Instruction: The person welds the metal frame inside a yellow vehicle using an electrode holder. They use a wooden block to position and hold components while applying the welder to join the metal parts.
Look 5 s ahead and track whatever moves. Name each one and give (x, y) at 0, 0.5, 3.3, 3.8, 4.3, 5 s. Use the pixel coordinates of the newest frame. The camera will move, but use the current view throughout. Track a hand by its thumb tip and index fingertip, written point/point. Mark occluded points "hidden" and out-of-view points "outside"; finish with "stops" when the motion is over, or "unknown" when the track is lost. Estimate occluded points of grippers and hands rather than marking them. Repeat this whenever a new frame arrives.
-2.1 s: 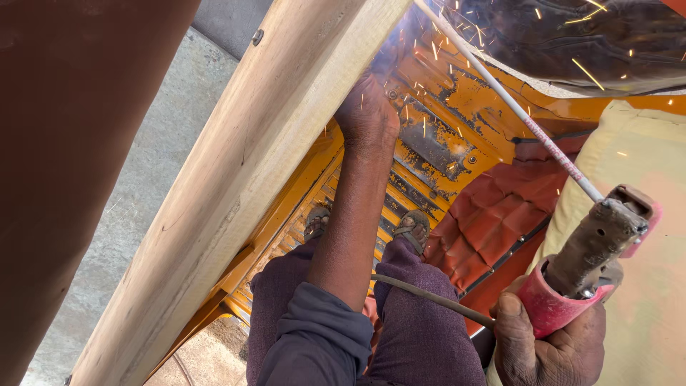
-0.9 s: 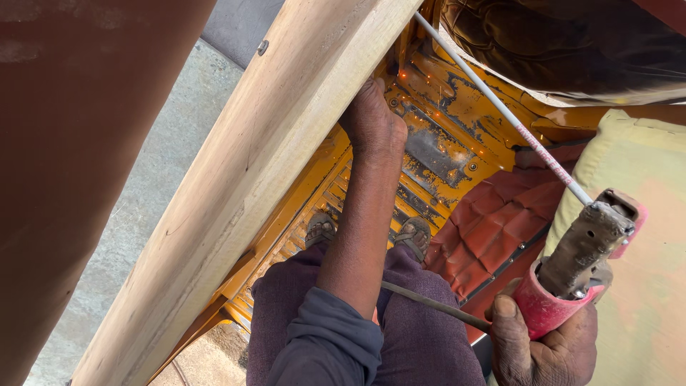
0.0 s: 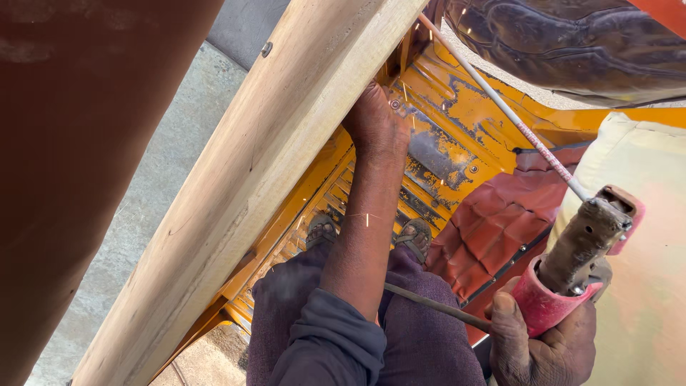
red electrode holder with welding rod: (570, 268) (566, 272) (466, 235) (465, 237) (472, 250) (431, 304)
left hand: (362, 60)/(343, 55) (360, 55)/(345, 52) (385, 111)/(373, 99) unknown
right hand: (504, 296)/(534, 281) (502, 296)/(521, 294) (448, 242)/(445, 243) (447, 243)/(445, 245) (443, 267)/(450, 249) (408, 301)/(433, 282)

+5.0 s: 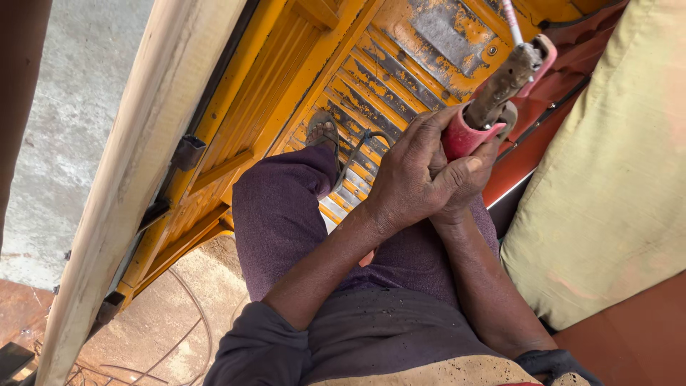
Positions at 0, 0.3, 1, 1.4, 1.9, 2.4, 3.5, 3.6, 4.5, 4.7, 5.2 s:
red electrode holder with welding rod: (482, 115) (484, 114) (482, 109) (483, 103) (487, 103) (496, 117) (500, 113) (540, 114) (433, 51) (428, 40) (425, 23)
left hand: (477, 165)/(455, 106) (472, 160)/(453, 105) (479, 152)/(457, 96) (479, 149)/(457, 92) (479, 148)/(461, 93) (483, 153)/(470, 98) (487, 158)/(469, 95) (509, 172)/(488, 90) (468, 103)/(456, 70) (464, 89)/(449, 59) (461, 78)/(446, 46)
right hand: (452, 124)/(480, 105) (454, 122)/(477, 103) (468, 120)/(471, 103) (475, 120)/(470, 105) (484, 121)/(471, 107) (488, 121)/(477, 108) (477, 128)/(484, 106) (472, 139)/(507, 109) (426, 128)/(465, 91) (420, 122)/(463, 78) (414, 110)/(456, 69)

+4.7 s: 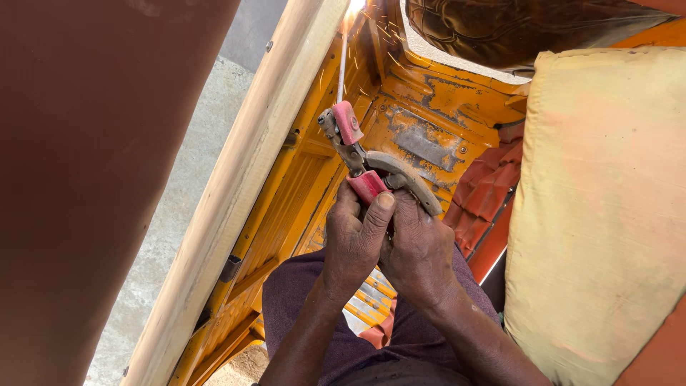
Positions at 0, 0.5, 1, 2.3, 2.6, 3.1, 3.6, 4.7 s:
red electrode holder with welding rod: (361, 172) (358, 163) (358, 164) (365, 163) (358, 157) (360, 161) (359, 166) (376, 172)
left hand: (387, 195)/(380, 178) (383, 190)/(376, 172) (382, 186)/(376, 173) (390, 187)/(381, 171) (385, 184)/(376, 162) (386, 187)/(378, 167) stops
right hand: (371, 218)/(387, 188) (366, 211)/(383, 184) (367, 207)/(382, 187) (370, 196)/(383, 178) (364, 203)/(382, 175) (366, 203)/(383, 178) (367, 207)/(383, 178) (362, 202)/(381, 178)

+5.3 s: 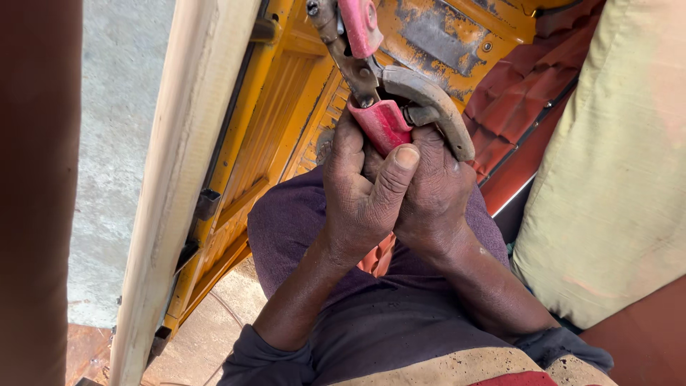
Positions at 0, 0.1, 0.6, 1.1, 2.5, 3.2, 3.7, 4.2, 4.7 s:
left hand: (411, 155)/(382, 107) (412, 156)/(382, 112) (413, 154)/(395, 125) (412, 153)/(393, 111) (411, 151)/(394, 112) (409, 154)/(390, 106) (409, 153)/(391, 113) (413, 150)/(395, 98) (416, 147)/(399, 111)

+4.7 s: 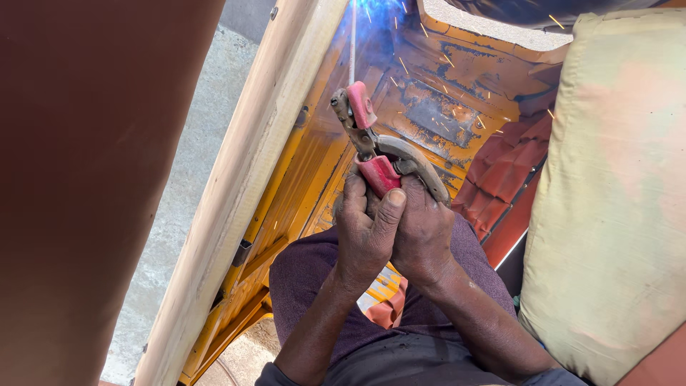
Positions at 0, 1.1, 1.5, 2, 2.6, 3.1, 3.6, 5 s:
left hand: (401, 195)/(387, 169) (397, 196)/(382, 162) (395, 198)/(373, 155) (397, 196)/(377, 159) (397, 197)/(373, 155) (397, 200)/(377, 160) (393, 194)/(370, 151) (394, 197)/(370, 156)

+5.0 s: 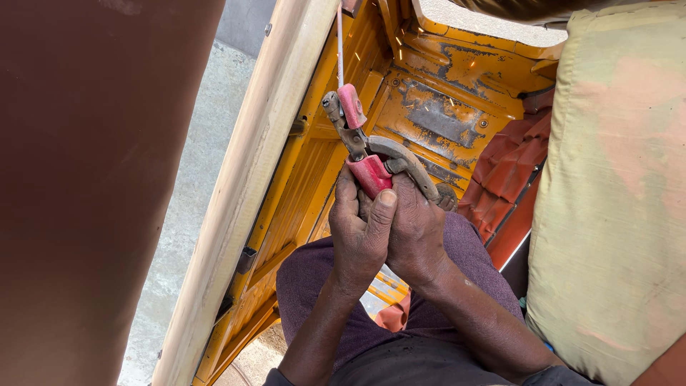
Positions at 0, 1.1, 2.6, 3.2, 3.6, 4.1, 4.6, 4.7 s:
red electrode holder with welding rod: (362, 155) (418, 145) (443, 118) (429, 118) (466, 97) (431, 115) (433, 110) (434, 110)
left hand: (389, 196)/(365, 157) (435, 199)/(377, 154) (444, 185)/(406, 134) (444, 181)/(402, 135) (475, 176)/(439, 129) (440, 170)/(420, 126) (445, 172)/(418, 126) (446, 171)/(419, 127)
right hand: (365, 202)/(387, 172) (425, 182)/(422, 160) (428, 169)/(450, 146) (416, 171)/(429, 151) (447, 152)/(452, 146) (414, 168)/(432, 146) stops

